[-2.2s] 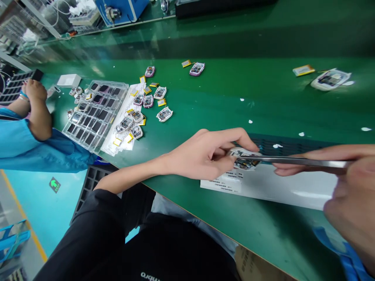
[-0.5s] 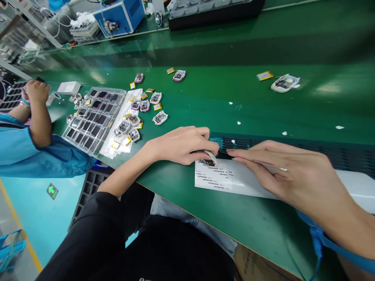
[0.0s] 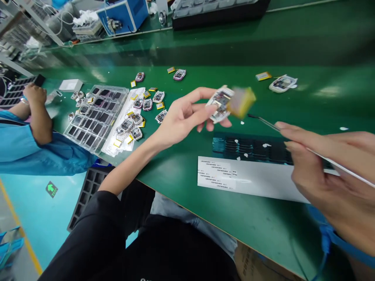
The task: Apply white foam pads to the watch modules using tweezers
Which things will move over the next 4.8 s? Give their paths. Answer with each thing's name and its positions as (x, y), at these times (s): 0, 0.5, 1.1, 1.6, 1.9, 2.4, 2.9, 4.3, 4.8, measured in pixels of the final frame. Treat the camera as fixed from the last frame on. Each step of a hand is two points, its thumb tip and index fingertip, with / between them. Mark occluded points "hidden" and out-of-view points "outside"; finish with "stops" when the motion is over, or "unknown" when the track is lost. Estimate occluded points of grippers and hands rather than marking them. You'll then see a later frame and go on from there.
metal tweezers: (311, 150) (294, 187) (260, 183) (260, 183) (256, 186) (267, 180) (278, 175) (290, 184) (288, 172)
white watch module with battery: (220, 104) (222, 123) (213, 126) (213, 127) (212, 127) (219, 124) (213, 119) (180, 84) (180, 84)
purple watch module with battery: (179, 75) (179, 75) (179, 75) (179, 75) (179, 75) (179, 75) (179, 75) (160, 73) (182, 56)
left hand: (221, 112)/(226, 115) (231, 125)/(221, 125) (244, 124)/(208, 129) (244, 124)/(208, 130) (242, 126)/(207, 132) (234, 127)/(224, 117) (222, 124)/(217, 110) (163, 76)/(157, 73) (184, 53)/(188, 58)
right hand: (287, 148)/(284, 130) (278, 186)/(264, 165) (258, 185)/(239, 164) (257, 187)/(238, 168) (256, 194)/(233, 175) (255, 183)/(243, 161) (261, 183)/(254, 166) (261, 161)/(311, 159) (271, 157)/(271, 144)

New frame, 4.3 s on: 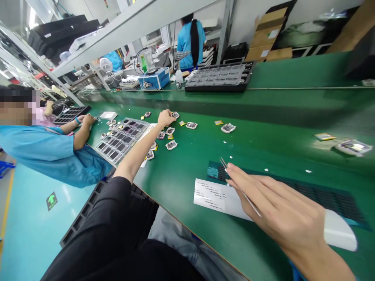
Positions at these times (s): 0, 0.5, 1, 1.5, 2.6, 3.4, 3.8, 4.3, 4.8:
metal tweezers: (240, 187) (244, 184) (247, 186) (239, 194) (233, 200) (245, 189) (245, 195) (241, 190) (228, 195)
purple watch module with battery: (175, 116) (189, 112) (216, 162) (206, 163) (204, 165) (202, 167) (202, 166) (203, 166) (200, 163)
left hand: (177, 117)/(173, 115) (190, 110)/(193, 112) (230, 168)/(232, 163) (219, 175)/(231, 172) (215, 174)/(227, 176) (222, 177)/(225, 181) (225, 176)/(227, 182) (220, 175)/(221, 172) (220, 179)/(220, 173)
right hand: (234, 179)/(232, 166) (239, 177)/(230, 164) (235, 170)/(234, 154) (235, 177)/(226, 174) (231, 183)/(221, 175) (231, 176)/(225, 170) (246, 176)/(232, 162) (236, 179)/(222, 162) (233, 184)/(217, 163)

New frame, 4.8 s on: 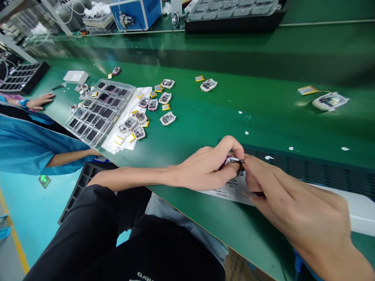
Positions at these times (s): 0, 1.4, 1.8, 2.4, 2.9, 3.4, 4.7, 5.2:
metal tweezers: (255, 194) (306, 182) (321, 166) (285, 169) (283, 166) (306, 156) hidden hidden
purple watch module with battery: (233, 163) (239, 169) (231, 190) (228, 187) (227, 187) (230, 184) (245, 176) (245, 179)
left hand: (237, 167)/(238, 159) (254, 175)/(250, 172) (236, 194)/(228, 188) (234, 191)/(224, 186) (233, 191)/(223, 186) (238, 190)/(231, 188) (245, 191)/(259, 173) (241, 176)/(256, 176)
right hand: (256, 173)/(246, 149) (314, 149)/(272, 174) (296, 149)/(277, 169) (258, 165)/(253, 181) (262, 162)/(250, 179) (292, 150)/(272, 169) unknown

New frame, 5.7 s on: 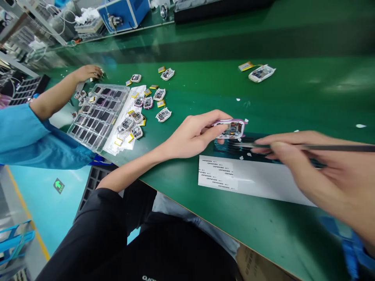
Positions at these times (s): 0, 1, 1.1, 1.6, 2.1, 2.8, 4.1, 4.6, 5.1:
metal tweezers: (305, 147) (277, 157) (272, 162) (264, 162) (276, 156) (276, 159) hidden (312, 182) (268, 179)
left hand: (230, 126)/(235, 127) (219, 158)/(222, 163) (219, 160)/(219, 165) (220, 160)/(218, 166) (216, 155)/(215, 160) (215, 157)/(215, 163) (226, 121)/(218, 124) (213, 110)/(212, 116) (221, 122)/(205, 125)
right hand: (274, 147)/(258, 148) (255, 159)/(235, 155) (252, 159)/(233, 156) (246, 161)/(231, 155) (250, 159)/(234, 155) (249, 158)/(232, 150) unknown

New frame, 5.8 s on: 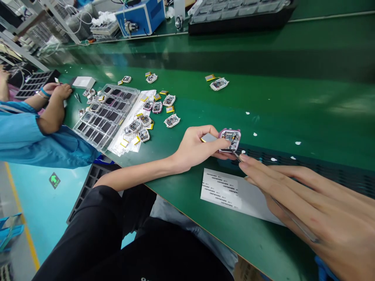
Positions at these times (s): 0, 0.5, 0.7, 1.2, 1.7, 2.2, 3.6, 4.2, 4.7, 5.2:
metal tweezers: (275, 199) (284, 198) (285, 197) (287, 202) (282, 204) (273, 204) (298, 184) (275, 195) (310, 195) (297, 195)
purple watch module with battery: hidden hidden hidden (237, 106) (229, 80) stops
white watch module with battery: (152, 78) (152, 78) (152, 78) (152, 78) (168, 88) (180, 95) (183, 112) stops
white watch module with battery: (219, 84) (219, 84) (219, 84) (219, 84) (219, 84) (219, 84) (258, 166) (245, 163) (246, 169) (243, 171)
left hand: (239, 142)/(218, 143) (252, 140)/(231, 134) (255, 142)/(232, 133) (236, 111)/(233, 102) (165, 70)/(157, 64) (181, 100)/(182, 96) (264, 160)/(254, 162) (252, 162)/(246, 160) (257, 167)/(258, 169) (253, 168)/(255, 171)
right hand: (261, 189)/(247, 167) (261, 182)/(251, 163) (265, 184)/(257, 164) (267, 176)/(269, 166) (276, 183)/(261, 174) (270, 184)/(243, 173) (271, 167)/(268, 158) (258, 170)/(248, 158) (264, 164)/(267, 160) unknown

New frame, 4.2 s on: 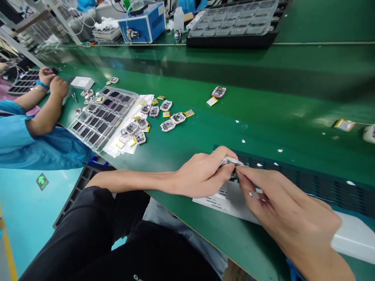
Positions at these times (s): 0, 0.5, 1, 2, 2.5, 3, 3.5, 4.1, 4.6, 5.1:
metal tweezers: (258, 196) (286, 196) (276, 196) (257, 196) (233, 196) (272, 179) (305, 175) (265, 184) (276, 170) (294, 177)
white watch module with battery: (231, 165) (232, 171) (229, 173) (227, 169) (224, 171) (225, 175) (232, 181) (220, 193) (219, 191) (232, 169)
left hand: (239, 166)/(234, 164) (242, 170)/(243, 172) (239, 171)/(241, 174) (231, 172)/(232, 165) (230, 178)/(229, 171) (235, 181)/(233, 176) (247, 192)/(238, 191) (231, 203)/(217, 197) (233, 203)/(221, 201) (233, 183)/(242, 170)
right hand: (244, 173)/(235, 162) (249, 168)/(252, 164) unknown

